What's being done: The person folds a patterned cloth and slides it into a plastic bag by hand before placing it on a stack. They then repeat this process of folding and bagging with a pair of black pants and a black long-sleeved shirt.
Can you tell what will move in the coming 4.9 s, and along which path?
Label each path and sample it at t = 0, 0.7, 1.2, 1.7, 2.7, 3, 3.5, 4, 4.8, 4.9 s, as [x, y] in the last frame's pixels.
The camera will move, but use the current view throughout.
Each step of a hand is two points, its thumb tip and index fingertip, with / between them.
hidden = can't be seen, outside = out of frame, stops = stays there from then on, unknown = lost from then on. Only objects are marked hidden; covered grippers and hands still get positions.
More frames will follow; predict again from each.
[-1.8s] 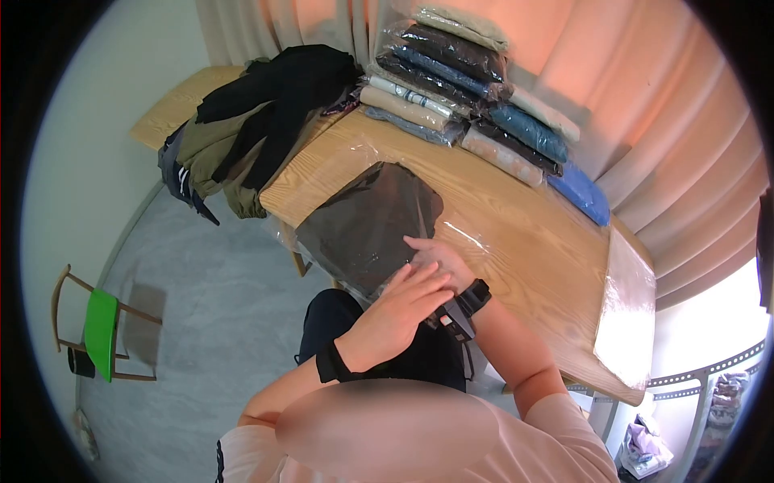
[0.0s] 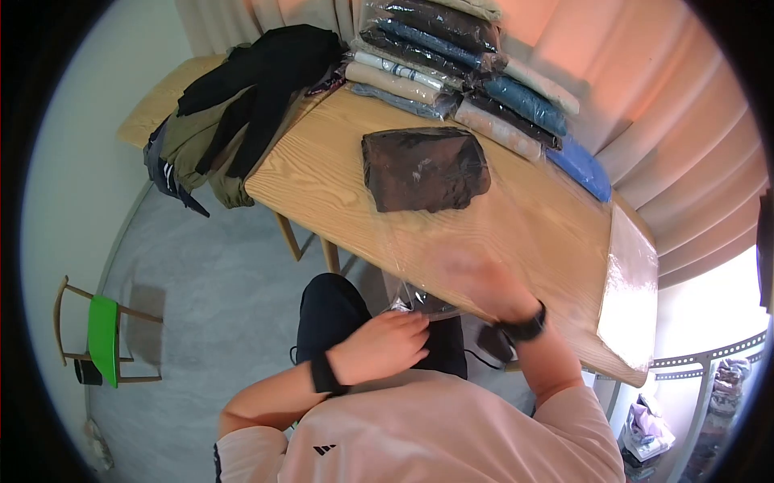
folded black pants: [424, 170] [426, 169] [428, 200] [430, 206] [429, 225] [424, 223] stops
clear plastic bag: [429, 217] [435, 212] [429, 258] [434, 245] [442, 228] [441, 227] [437, 221] [428, 220] stops
left hand: [419, 347]/[418, 331] [378, 207]/[371, 225] [340, 237]/[341, 227] [359, 261]/[372, 252] [356, 234]/[361, 256] [353, 237]/[358, 255] [427, 247]/[435, 201] [424, 257]/[426, 210] unknown
right hand: [458, 272]/[441, 266] [502, 195]/[502, 209] [517, 267]/[521, 242] [509, 277]/[496, 256] [532, 251]/[521, 264] [441, 249]/[446, 223] [438, 234]/[443, 204] [438, 241]/[440, 209] [454, 244]/[459, 216] [454, 245]/[459, 217]

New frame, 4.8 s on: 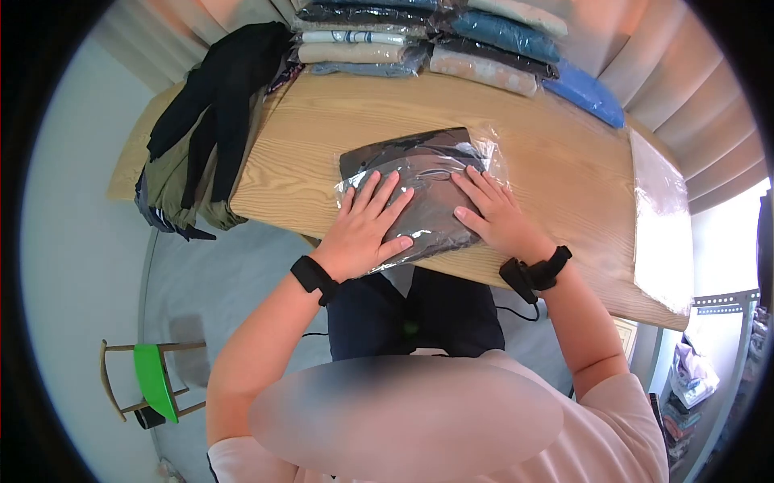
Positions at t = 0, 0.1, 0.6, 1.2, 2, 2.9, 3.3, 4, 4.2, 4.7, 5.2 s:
folded black pants: [414, 196] [412, 194] [416, 195] [420, 196] [416, 198] [394, 148] [420, 160] [437, 188] [444, 188] [444, 187] [536, 101]
clear plastic bag: [421, 196] [420, 194] [424, 196] [425, 196] [420, 199] [406, 149] [426, 156] [445, 188] [448, 189] [449, 186] [542, 100]
right hand: [456, 214]/[456, 179] [456, 215]/[457, 180] [466, 211]/[464, 176] [459, 175]/[450, 146] [489, 248]/[486, 209] [477, 184]/[466, 152] [499, 155]/[496, 165] [461, 258]/[445, 247] [476, 219]/[454, 213] [480, 200]/[461, 198] [590, 130]/[571, 123]

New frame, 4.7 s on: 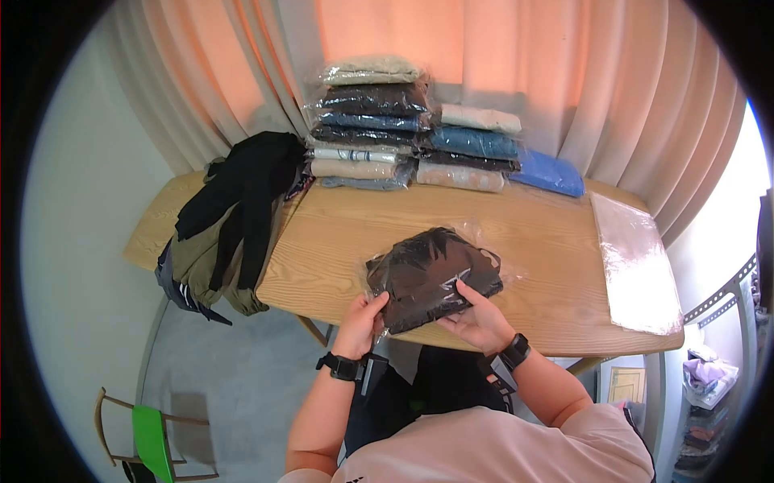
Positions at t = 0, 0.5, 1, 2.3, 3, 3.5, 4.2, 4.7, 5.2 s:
folded black pants: [432, 277] [488, 202] [486, 95] [479, 110] stops
clear plastic bag: [435, 275] [490, 200] [487, 94] [481, 110] stops
black long-sleeved shirt: [250, 179] [250, 179] [250, 179] [250, 179] [250, 177] [267, 242] [430, 293] [494, 281] [500, 271]
left hand: [384, 291]/[384, 298] [379, 288]/[383, 305] [396, 302]/[388, 308] [287, 248]/[286, 242] [242, 181]/[238, 186] [302, 259]/[310, 264] [393, 320]/[381, 293] [453, 262]/[466, 233] [425, 267]/[442, 247]
right hand: [460, 283]/[446, 284] [530, 212]/[515, 211] [504, 95]/[496, 97] [416, 234]/[412, 239] unknown

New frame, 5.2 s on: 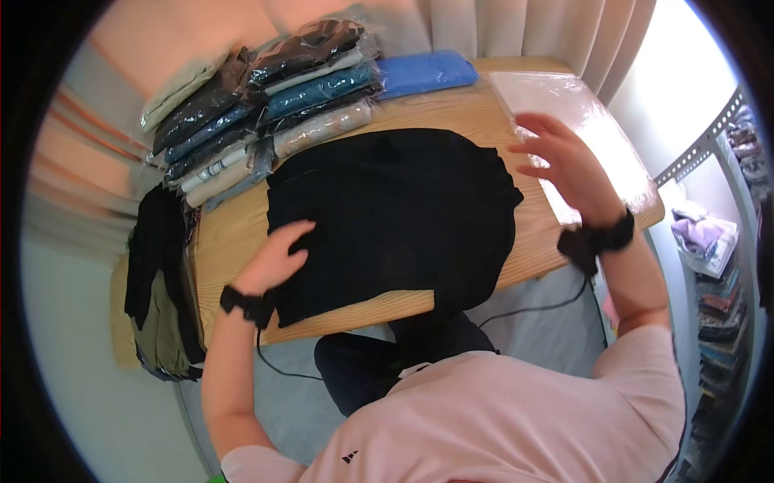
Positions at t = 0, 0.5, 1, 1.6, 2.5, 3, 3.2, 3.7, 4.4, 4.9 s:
black long-sleeved shirt: [393, 217] [381, 233] [384, 229] [385, 241] [377, 231] [390, 228] [397, 223] [400, 223] [406, 223] [391, 222]
left hand: [305, 258]/[314, 226] [309, 322]/[304, 293] [306, 322]/[302, 294] [313, 343]/[307, 322] [283, 279]/[273, 268] [434, 272]/[424, 248] [421, 235]/[422, 223] [397, 210]/[399, 201] [323, 232]/[328, 205] [302, 282]/[312, 258]
right hand: [528, 136]/[513, 123] [411, 139]/[416, 129] [492, 198]/[491, 207] [482, 303]/[471, 300] [469, 219]/[465, 211] [465, 244]/[463, 211] [513, 209]/[502, 201] [504, 235]/[510, 229] [504, 234]/[513, 222] [504, 233]/[512, 222]

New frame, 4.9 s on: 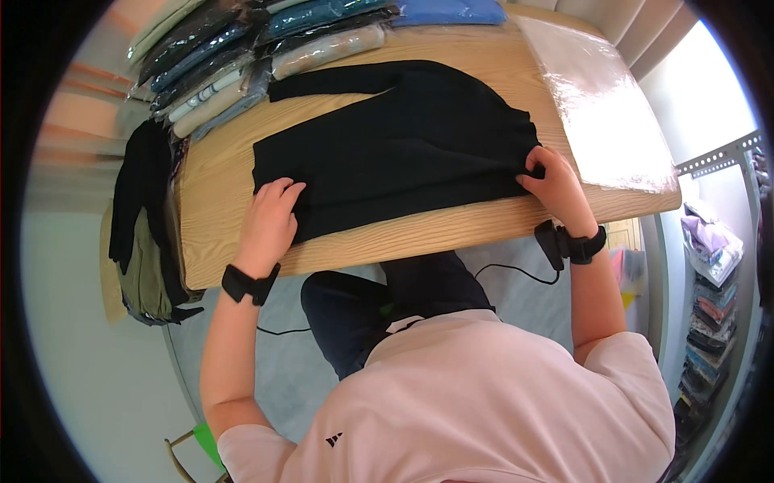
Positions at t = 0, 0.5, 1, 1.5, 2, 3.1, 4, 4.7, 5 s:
black long-sleeved shirt: [397, 151] [388, 154] [393, 150] [392, 155] [392, 155] [387, 177] [407, 171] [399, 175] [397, 175]
left hand: [290, 212]/[303, 185] [273, 234]/[284, 217] [299, 250]/[303, 210] [314, 240]/[302, 198] [236, 162]/[233, 141] [265, 198]/[283, 186] [365, 123]/[370, 105] [269, 201]/[262, 189] [266, 189]/[257, 169]
right hand: [523, 180]/[534, 170] [523, 179]/[532, 171] [485, 187]/[475, 149] [466, 190]/[456, 159] [453, 53]/[455, 46] [459, 130]/[461, 118] [512, 124]/[483, 106] [502, 119]/[495, 108] [489, 108]/[494, 105]

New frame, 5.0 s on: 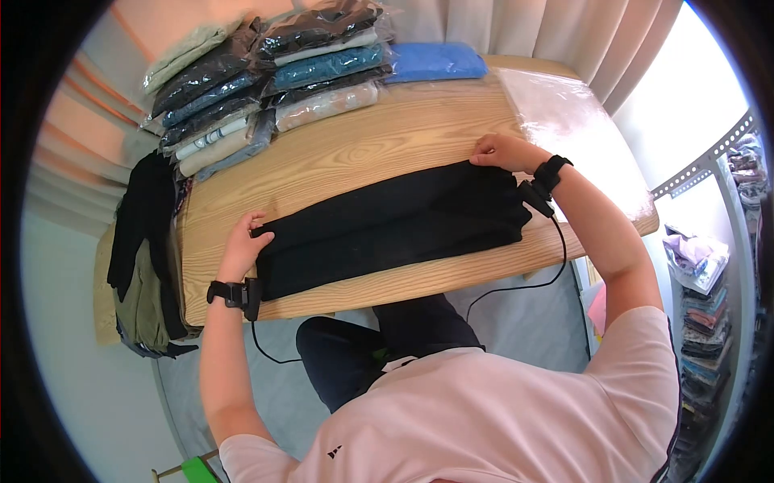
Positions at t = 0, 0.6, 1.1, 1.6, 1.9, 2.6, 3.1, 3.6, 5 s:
black long-sleeved shirt: [389, 226] [377, 229] [361, 255] [334, 268] [347, 256] [422, 229] [412, 232] [416, 235] [406, 218]
left hand: [269, 235]/[261, 215] [259, 233]/[261, 259] [239, 280]/[245, 275] [216, 299]/[215, 283] [240, 232]/[250, 213] [425, 198]/[424, 199] [376, 261]/[385, 230] [393, 276]/[396, 236] [411, 273]/[403, 210]
right hand: [471, 161]/[476, 157] [394, 253]/[390, 209] [376, 283]/[370, 243] [334, 301]/[324, 265] [327, 308]/[317, 273] [377, 244]/[352, 238] [363, 262]/[349, 247] [412, 310]/[401, 305] [528, 159]/[550, 153]

